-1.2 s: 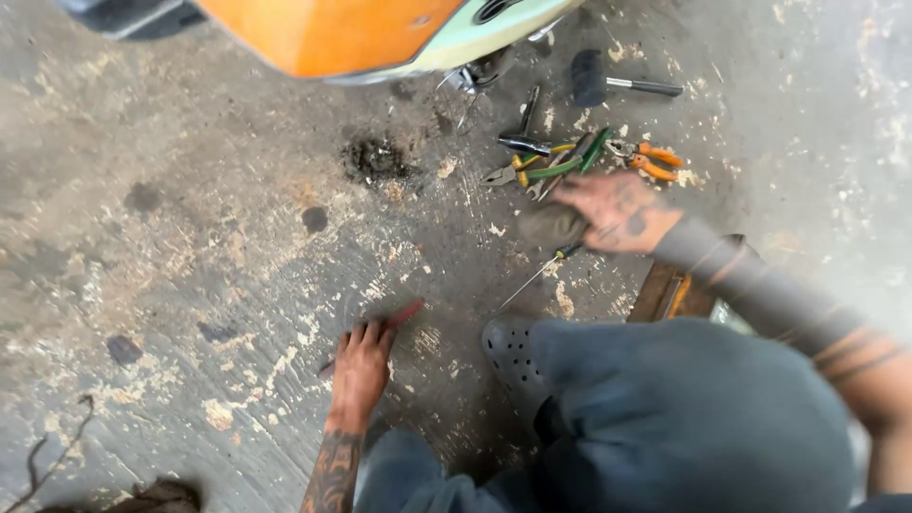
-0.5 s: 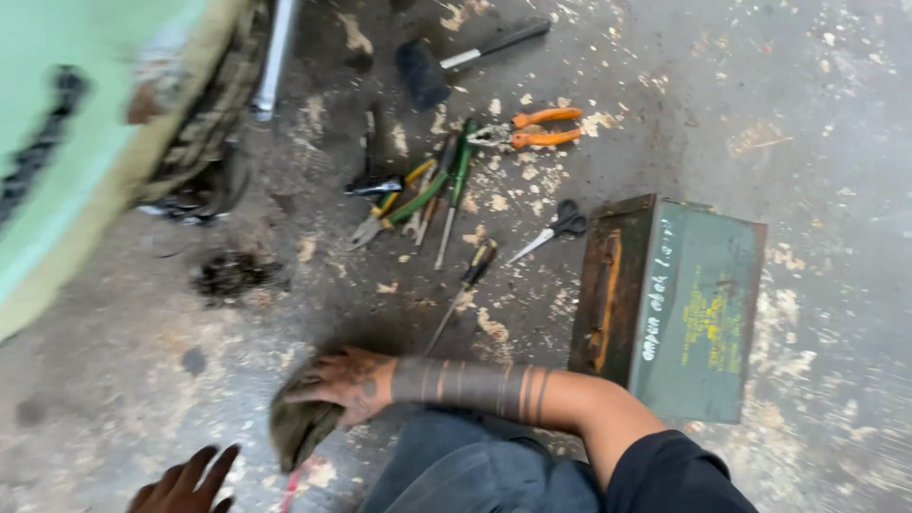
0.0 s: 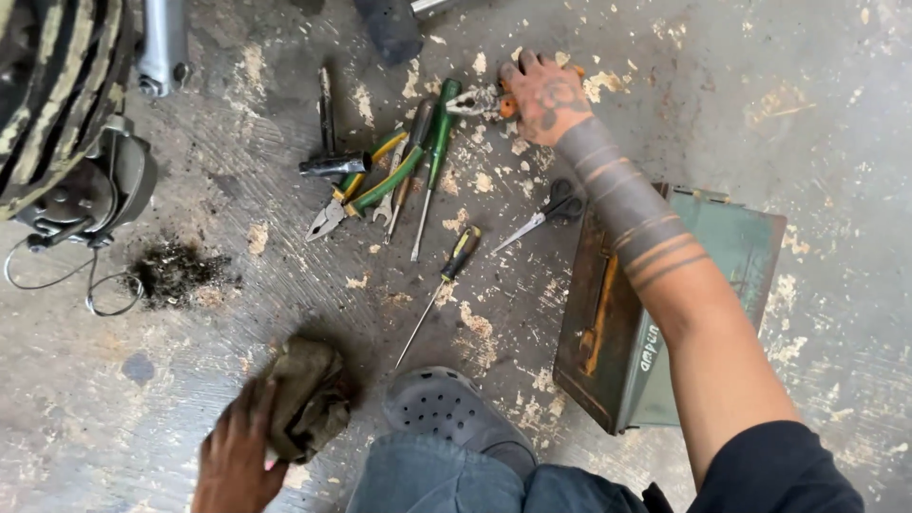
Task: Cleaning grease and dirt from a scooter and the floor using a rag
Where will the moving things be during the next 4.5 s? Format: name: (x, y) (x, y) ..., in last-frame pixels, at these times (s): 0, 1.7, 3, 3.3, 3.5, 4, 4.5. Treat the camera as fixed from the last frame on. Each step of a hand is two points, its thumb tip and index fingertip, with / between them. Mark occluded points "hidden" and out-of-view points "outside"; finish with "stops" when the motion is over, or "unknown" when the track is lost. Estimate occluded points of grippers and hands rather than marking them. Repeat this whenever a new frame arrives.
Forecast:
dirty olive rag: (304, 396) (260, 413) (263, 418) (252, 422) (250, 419) stops
orange-handled pliers: (506, 103) (664, 85) stops
black rubber mallet: (406, 17) (726, 25) (716, 18) stops
green screwdriver and brown metal tool: (432, 157) (432, 157) (701, 89) (680, 105) stops
green-yellow pliers and spanner: (359, 190) (359, 190) (359, 190) (359, 190) (368, 196) (375, 200) (376, 205)
left hand: (286, 469)/(264, 383) (254, 450)/(229, 418) (249, 474)/(222, 418) (238, 487)/(210, 427) stops
right hand: (532, 109)/(511, 70) (718, 66)/(740, 54) (708, 105)/(727, 97) (513, 103)/(506, 63) (413, 191)/(378, 143) (411, 183)/(358, 160) (418, 207)/(372, 172)

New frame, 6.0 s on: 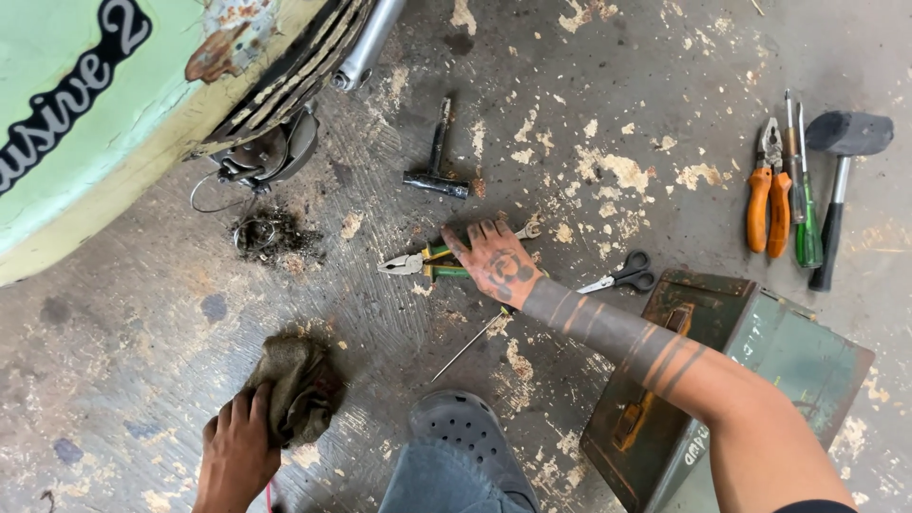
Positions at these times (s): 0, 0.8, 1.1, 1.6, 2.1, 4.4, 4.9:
green-yellow pliers and spanner: (439, 262) (792, 70) (850, 163) (910, 122) stops
black T-shaped socket wrench: (436, 161) (436, 161) (436, 161) (436, 161) (518, 164) (774, 74) (810, 47)
left hand: (269, 438)/(260, 384) (282, 440)/(272, 382) (285, 448)/(273, 380) (281, 446)/(269, 382) (298, 434)/(275, 381) unknown
right hand: (467, 252)/(448, 223) (801, 122)/(827, 66) (863, 207)/(882, 185) (576, 151)/(578, 112) (515, 192)/(529, 159) outside (802, 107)/(807, 63)

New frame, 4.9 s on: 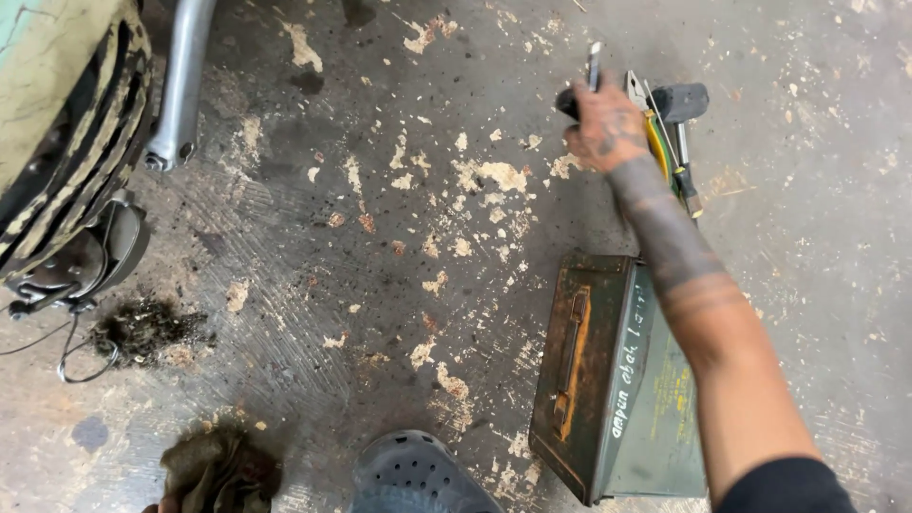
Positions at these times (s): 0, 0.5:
black T-shaped socket wrench: (581, 86) (703, 188)
right hand: (588, 130)/(579, 98) (698, 221)/(700, 186)

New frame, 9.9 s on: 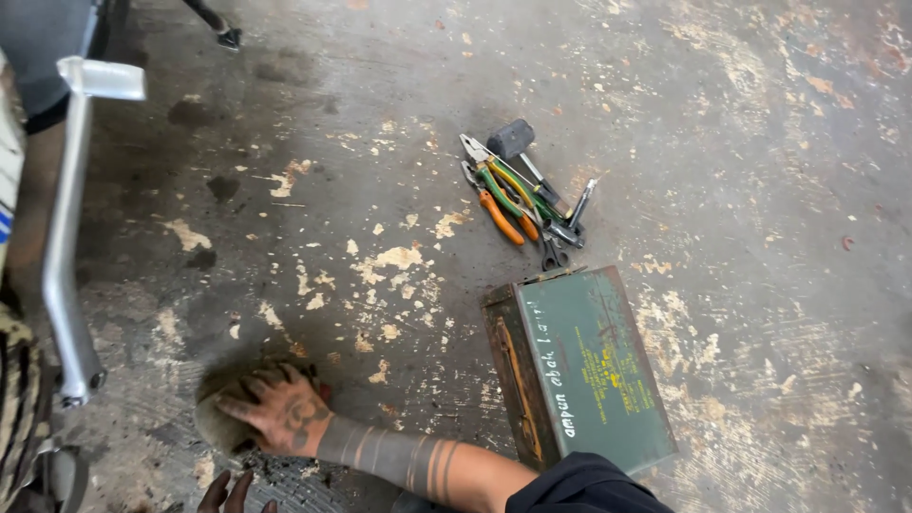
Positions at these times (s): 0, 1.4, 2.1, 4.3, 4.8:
dirty olive rag: (232, 410) (404, 134) (368, 121) (243, 274) (223, 263)
left hand: (271, 503)/(253, 476) (301, 470)/(284, 444) (346, 435)/(332, 409) (336, 490)/(335, 466) outside/(345, 499)
right hand: (257, 442)/(217, 402) (405, 164)/(419, 121) (386, 151)/(389, 125) (263, 280)/(260, 281) unknown

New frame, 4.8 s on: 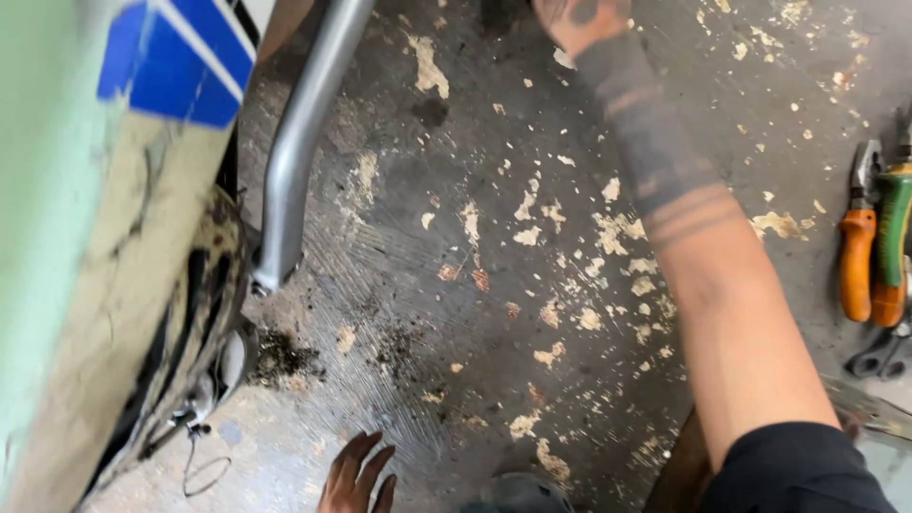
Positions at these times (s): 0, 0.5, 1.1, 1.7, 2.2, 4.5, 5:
dirty olive rag: (334, 128) (310, 101) (390, 90) (394, 45) (317, 251) (331, 147) (250, 352)
left hand: (393, 479)/(393, 454) (392, 476)/(394, 452) (375, 499)/(374, 474) (365, 491)/(370, 476) (332, 512)/(337, 488) outside outside

